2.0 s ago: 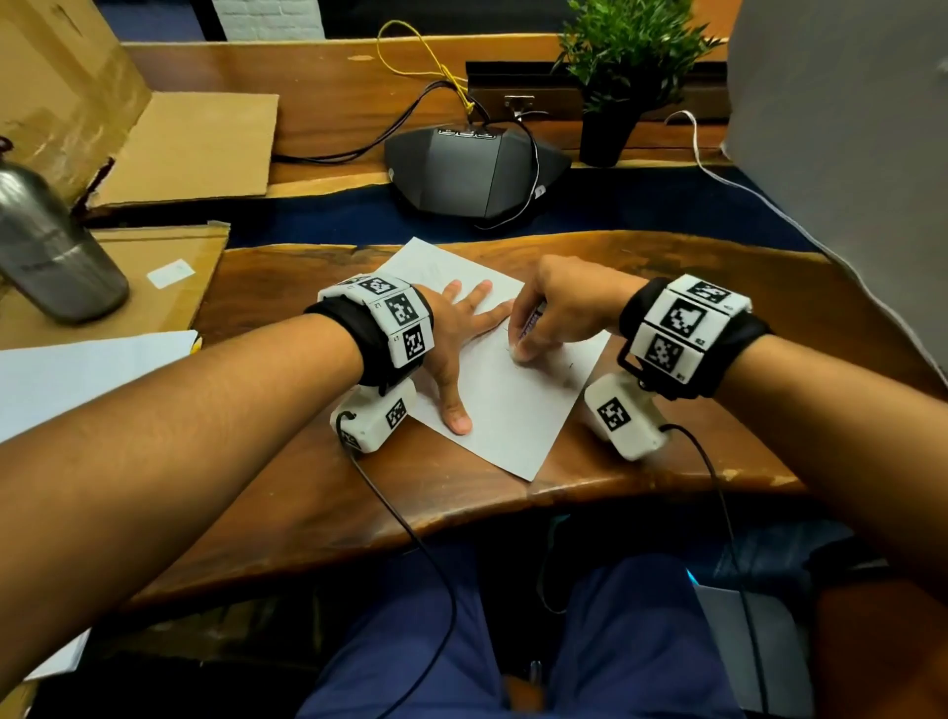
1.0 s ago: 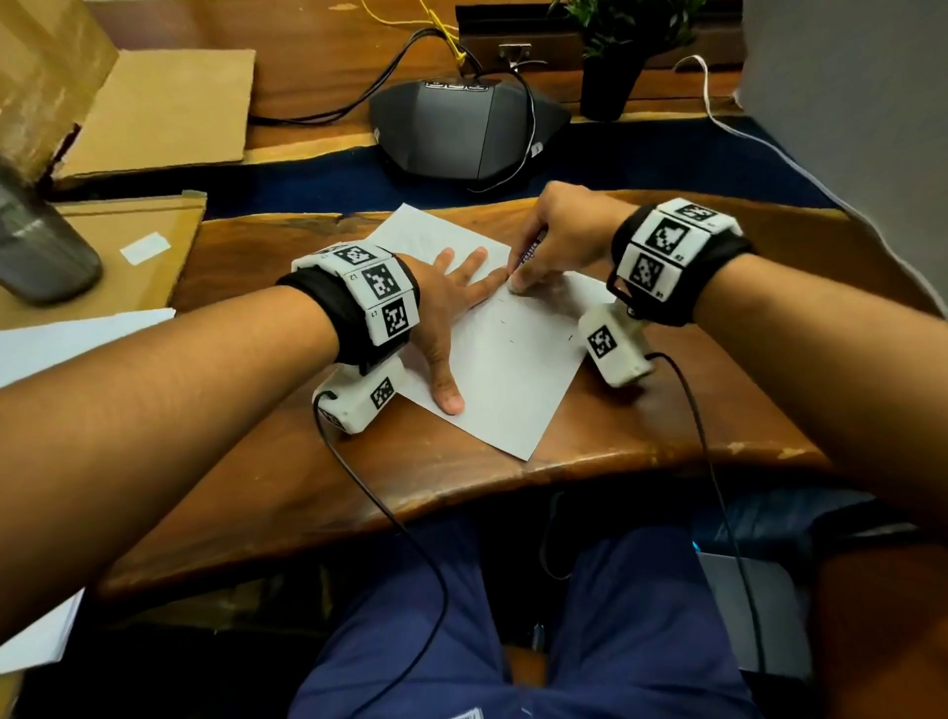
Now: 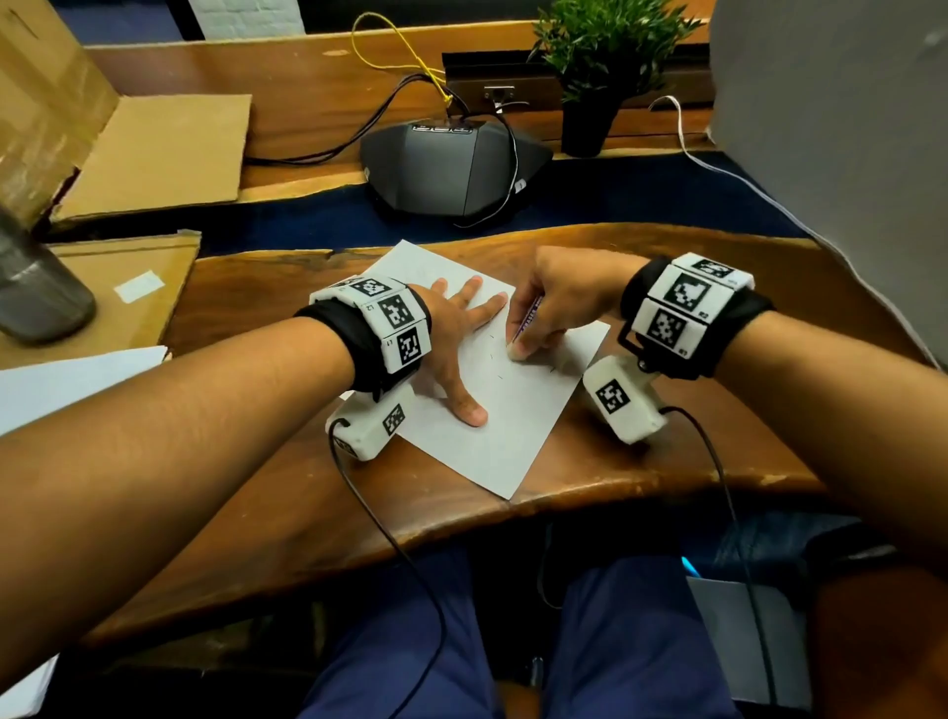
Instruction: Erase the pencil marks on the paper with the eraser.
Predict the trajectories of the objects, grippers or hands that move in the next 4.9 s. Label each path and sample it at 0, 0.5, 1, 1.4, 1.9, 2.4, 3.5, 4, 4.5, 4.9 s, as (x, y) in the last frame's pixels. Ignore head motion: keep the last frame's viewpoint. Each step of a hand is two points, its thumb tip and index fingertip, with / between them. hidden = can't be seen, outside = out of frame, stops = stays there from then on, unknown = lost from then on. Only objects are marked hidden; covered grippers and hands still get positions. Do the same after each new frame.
eraser in a purple sleeve: (526, 320) (516, 306) (518, 292) (529, 301) (530, 306) (565, 289) (565, 301) (562, 309) (559, 342) (542, 394)
left hand: (482, 423)/(502, 292) (482, 425)/(503, 290) (481, 424)/(505, 287) (483, 424)/(504, 288) (479, 424)/(504, 289) (480, 424)/(500, 295) (561, 493)/(596, 412) (492, 436)/(522, 315) (490, 442)/(530, 324) (487, 449)/(528, 323)
right hand: (516, 352)/(511, 341) (511, 330)/(511, 318) (509, 316)/(510, 303) (520, 329)/(518, 318) (520, 335)/(519, 323) (551, 318)/(548, 306) (556, 329)/(552, 316) (551, 335)/(546, 319) (536, 370)/(543, 360) (525, 429)/(527, 415)

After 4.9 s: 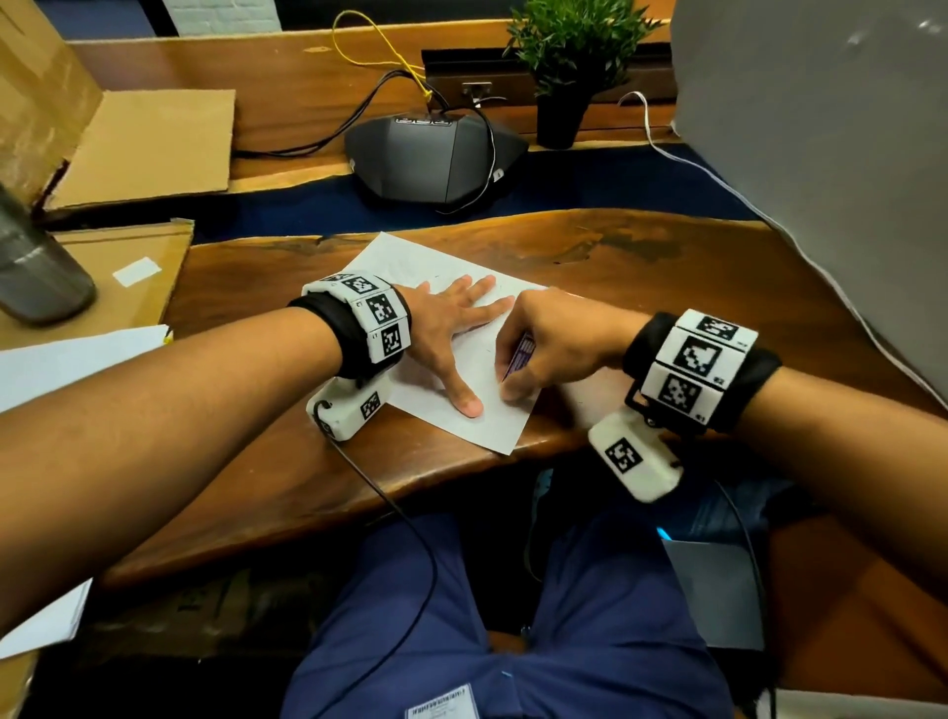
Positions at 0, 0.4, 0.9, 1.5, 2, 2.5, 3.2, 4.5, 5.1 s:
eraser in a purple sleeve: (520, 357) (493, 357) (531, 324) (532, 313) (531, 344) (540, 345) (560, 321) (523, 332) (528, 308)
left hand: (471, 408)/(507, 298) (467, 414)/(507, 302) (466, 389)/(501, 297) (480, 391)/(492, 286) (485, 399)/(517, 305) (485, 400)/(521, 301) (486, 400)/(525, 302) (483, 399)/(516, 302) (485, 402)/(516, 304)
right hand: (505, 388)/(507, 377) (477, 386)/(480, 373) (512, 351)/(519, 342) (511, 342)/(516, 329) (511, 372)/(512, 361) (522, 374)/(522, 363) (538, 356)/(538, 346) (507, 362)/(507, 351) (511, 339)/(512, 328)

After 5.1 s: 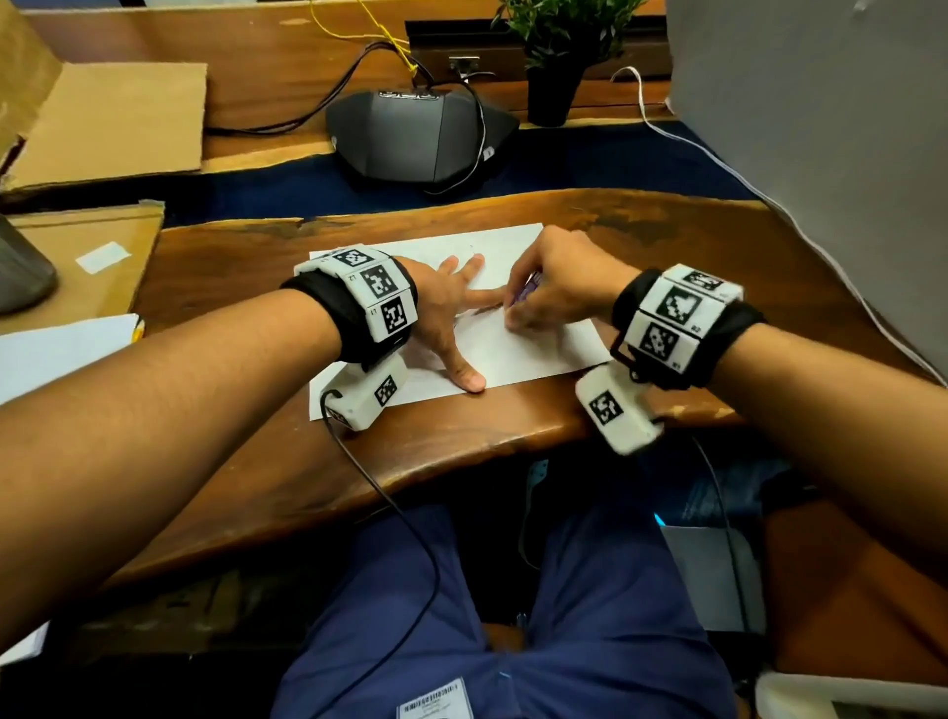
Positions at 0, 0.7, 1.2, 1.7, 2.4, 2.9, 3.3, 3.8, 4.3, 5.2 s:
eraser in a purple sleeve: (523, 292) (503, 318) (512, 289) (497, 320) (489, 305) (497, 276) (515, 253) (507, 245) (475, 286) (502, 243)
left hand: (479, 391)/(510, 288) (476, 392)/(503, 288) (479, 394)/(502, 278) (479, 393)/(500, 280) (475, 391)/(483, 264) (472, 389)/(475, 259) (474, 374)/(479, 262) (469, 374)/(470, 257) (471, 372)/(469, 260) (470, 375)/(461, 254)
right hand: (505, 325)/(506, 314) (491, 353)/(491, 339) (497, 315)/(504, 302) (483, 354)/(484, 340) (481, 333)/(482, 319) (480, 313)/(482, 297) (498, 286)/(505, 274) (488, 282)/(498, 269) (466, 327)/(470, 309) (491, 271)/(503, 263)

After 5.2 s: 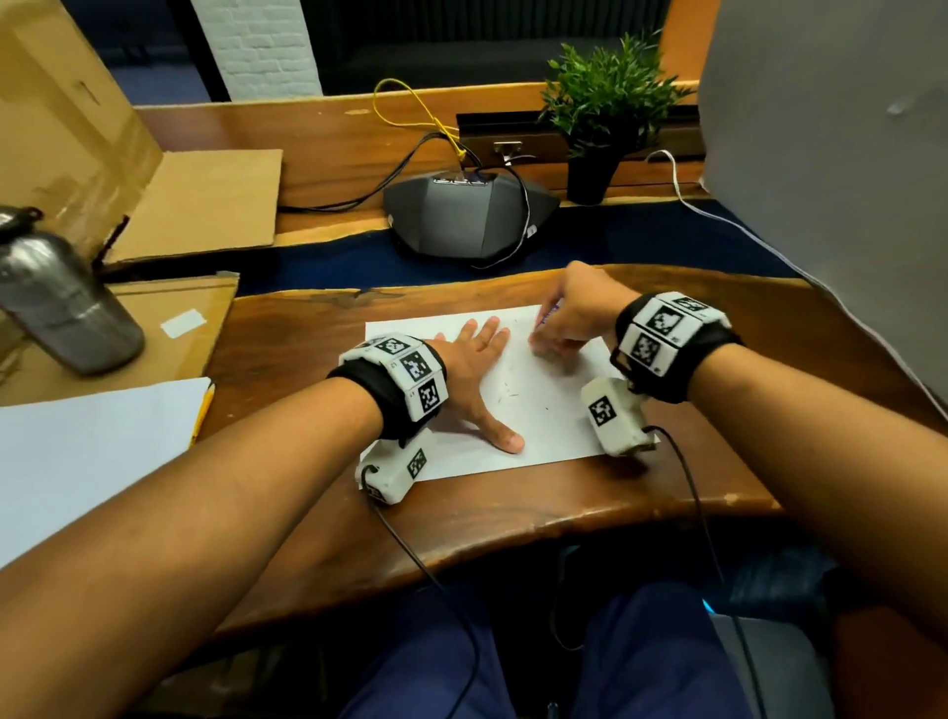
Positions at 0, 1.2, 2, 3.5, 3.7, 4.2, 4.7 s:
eraser in a purple sleeve: (547, 319) (586, 361) (525, 347) (532, 321) (531, 343) (536, 319) (537, 352)
right hand: (535, 344)/(546, 337) (579, 379)/(585, 361) (511, 380)/(514, 368) (513, 357)/(519, 341) (521, 377)/(522, 363) (518, 354)/(524, 340) (533, 386)/(530, 375)

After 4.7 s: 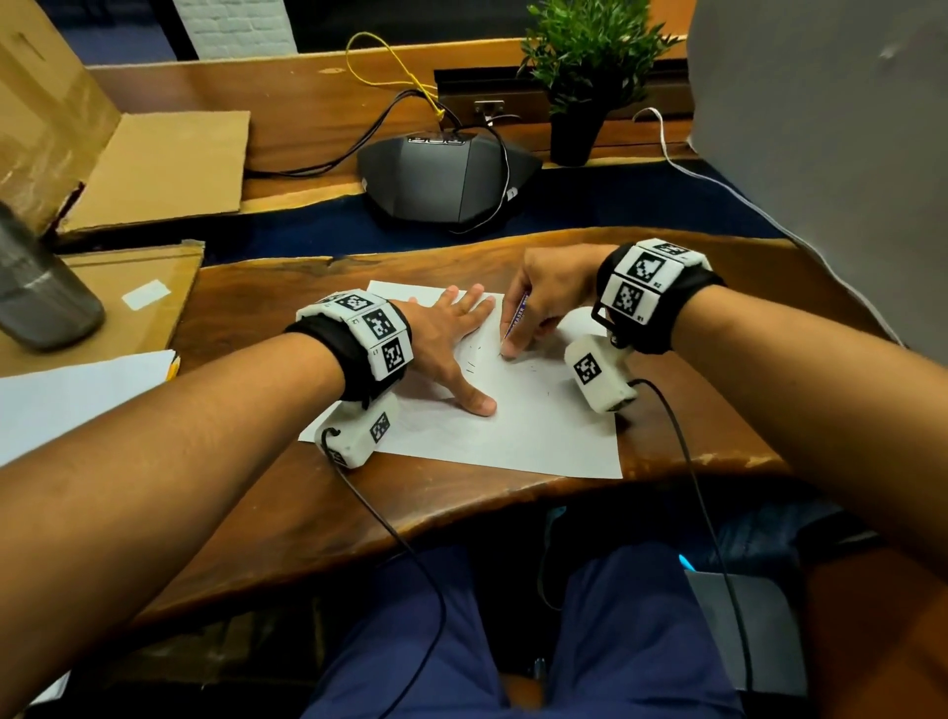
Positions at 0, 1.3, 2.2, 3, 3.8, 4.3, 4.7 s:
eraser in a purple sleeve: (515, 317) (570, 306) (569, 309) (514, 287) (514, 274) (518, 280) (514, 266)
left hand: (488, 409)/(490, 300) (493, 397)/(493, 303) (533, 482)/(565, 402) (520, 408)/(487, 295) stops
right hand: (511, 353)/(509, 341) (554, 341)/(553, 324) (554, 342)/(554, 323) (510, 313)/(511, 301) (505, 307)/(515, 289) (508, 319)/(513, 302) (509, 304)/(518, 282)

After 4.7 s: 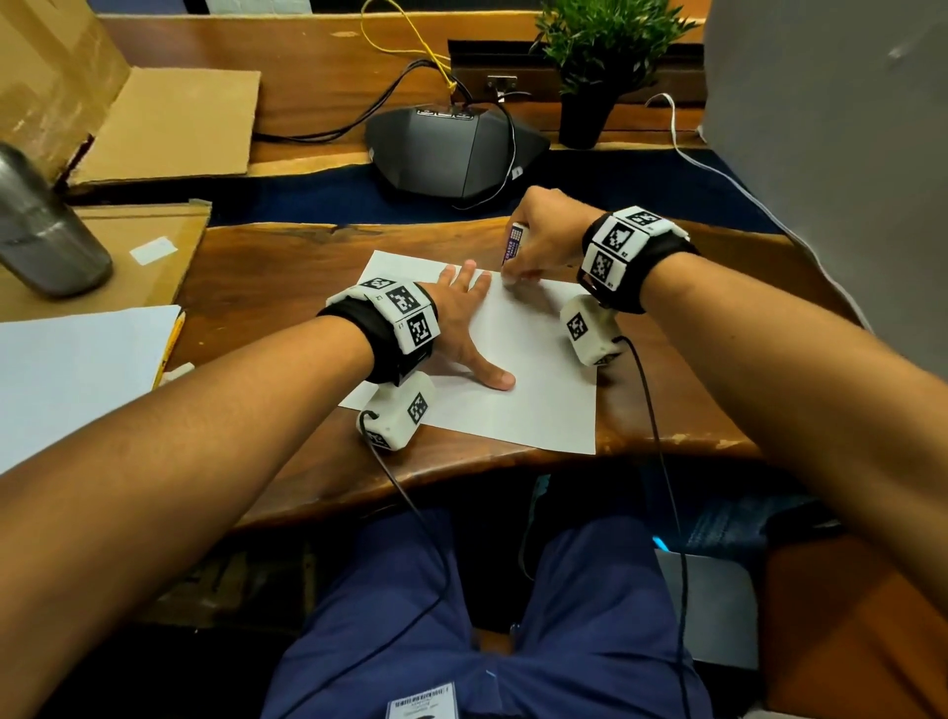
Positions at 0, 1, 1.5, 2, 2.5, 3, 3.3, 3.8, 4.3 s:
eraser in a purple sleeve: (512, 245) (513, 241) (579, 288) (585, 285) (585, 291) (590, 297) (587, 296) (554, 296) (562, 284)
left hand: (512, 383)/(484, 271) (513, 386)/(484, 272) (507, 369)/(492, 278) (505, 363)/(523, 295) (524, 410)/(567, 339) (518, 451)/(576, 389) (484, 357)/(496, 276) (500, 392)/(521, 299) (500, 395)/(526, 299)
right hand: (505, 281)/(515, 261) (499, 276)/(511, 258) (570, 319)/(568, 296) (575, 319)/(571, 303) (579, 321)/(571, 304) (585, 325)/(578, 313) (582, 323)/(574, 310) (538, 336)/(538, 318) (545, 320)/(548, 305)

